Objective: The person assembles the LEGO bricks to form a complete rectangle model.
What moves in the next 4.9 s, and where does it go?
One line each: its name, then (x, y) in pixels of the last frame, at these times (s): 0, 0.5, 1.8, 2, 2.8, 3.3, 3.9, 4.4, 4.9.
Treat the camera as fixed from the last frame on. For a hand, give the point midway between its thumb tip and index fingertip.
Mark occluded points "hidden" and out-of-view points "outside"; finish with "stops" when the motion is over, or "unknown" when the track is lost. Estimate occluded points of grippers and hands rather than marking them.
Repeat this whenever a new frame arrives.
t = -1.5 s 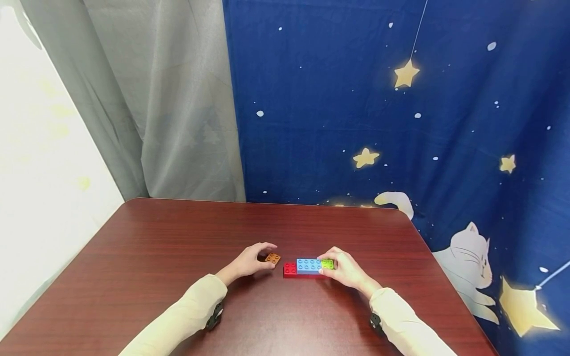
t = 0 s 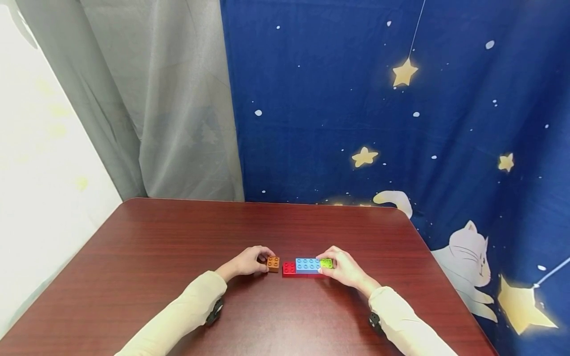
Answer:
small orange LEGO brick: (273, 264) (274, 265) (282, 261) (283, 261) (290, 263) stops
left hand: (266, 265) (266, 267) (275, 263) (277, 263) (282, 265) (285, 265) stops

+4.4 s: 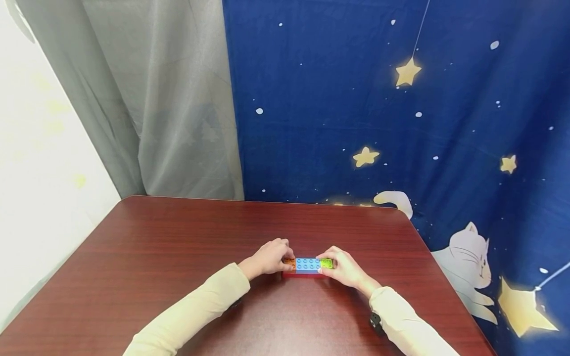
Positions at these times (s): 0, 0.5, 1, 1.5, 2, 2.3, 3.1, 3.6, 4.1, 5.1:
small orange LEGO brick: (290, 264) (290, 264) (290, 264) (291, 264) (291, 264) (290, 264) (290, 265) (290, 259) (289, 256) (289, 250)
left hand: (288, 266) (288, 266) (282, 265) (281, 266) (286, 265) (290, 267) (286, 268) (284, 258) stops

